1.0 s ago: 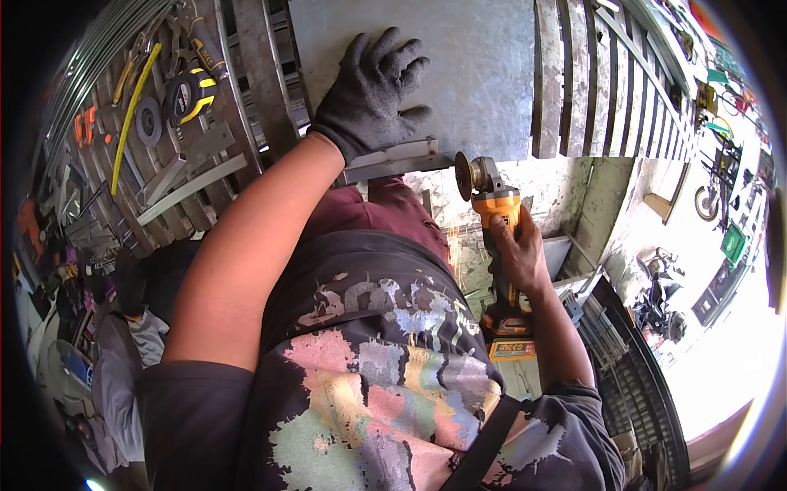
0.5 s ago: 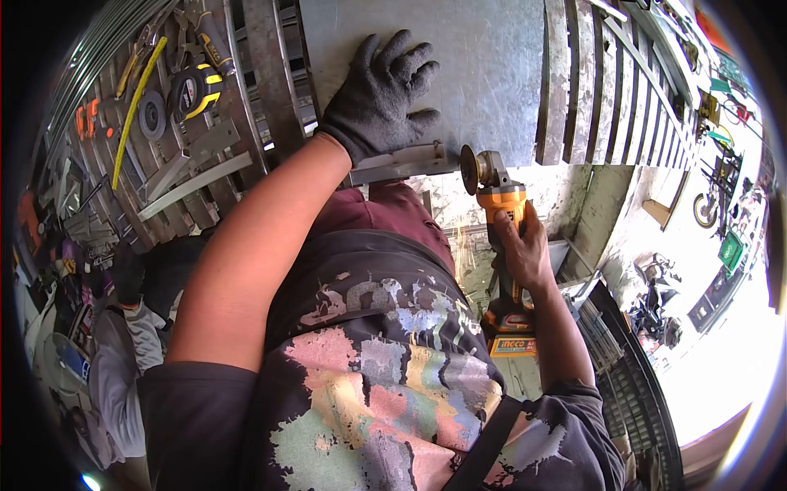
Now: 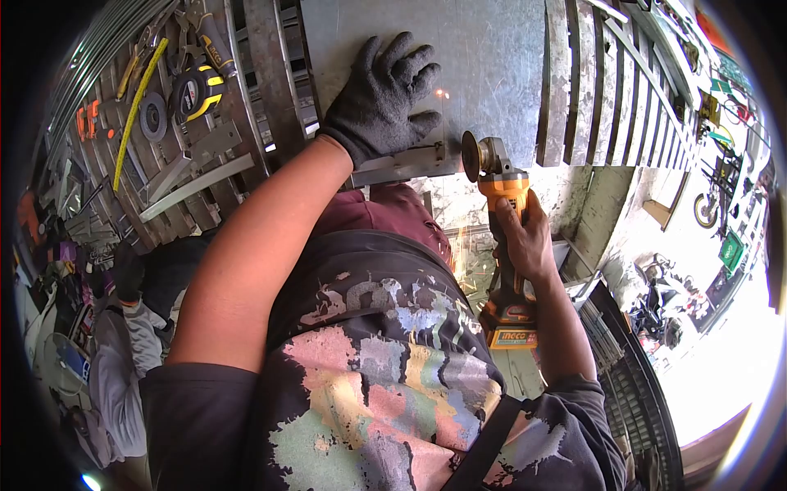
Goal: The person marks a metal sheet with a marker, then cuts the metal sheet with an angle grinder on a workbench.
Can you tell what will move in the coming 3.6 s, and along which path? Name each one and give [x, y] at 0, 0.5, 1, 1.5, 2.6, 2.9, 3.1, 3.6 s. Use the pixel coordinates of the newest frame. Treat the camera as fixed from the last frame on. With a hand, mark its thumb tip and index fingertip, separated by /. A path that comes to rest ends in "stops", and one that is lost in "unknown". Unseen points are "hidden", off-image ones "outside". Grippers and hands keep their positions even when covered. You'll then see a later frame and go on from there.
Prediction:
orange cordless angle grinder: [508, 231] [507, 239] [508, 239] [510, 224] [511, 198] [513, 191] [515, 184] [516, 192]
right hand: [499, 199]/[503, 196] [499, 209]/[504, 206] [499, 209]/[504, 206] [502, 190]/[504, 188] [502, 162]/[506, 163] [504, 153]/[506, 159] [505, 147]/[507, 152] [505, 154]/[508, 159]

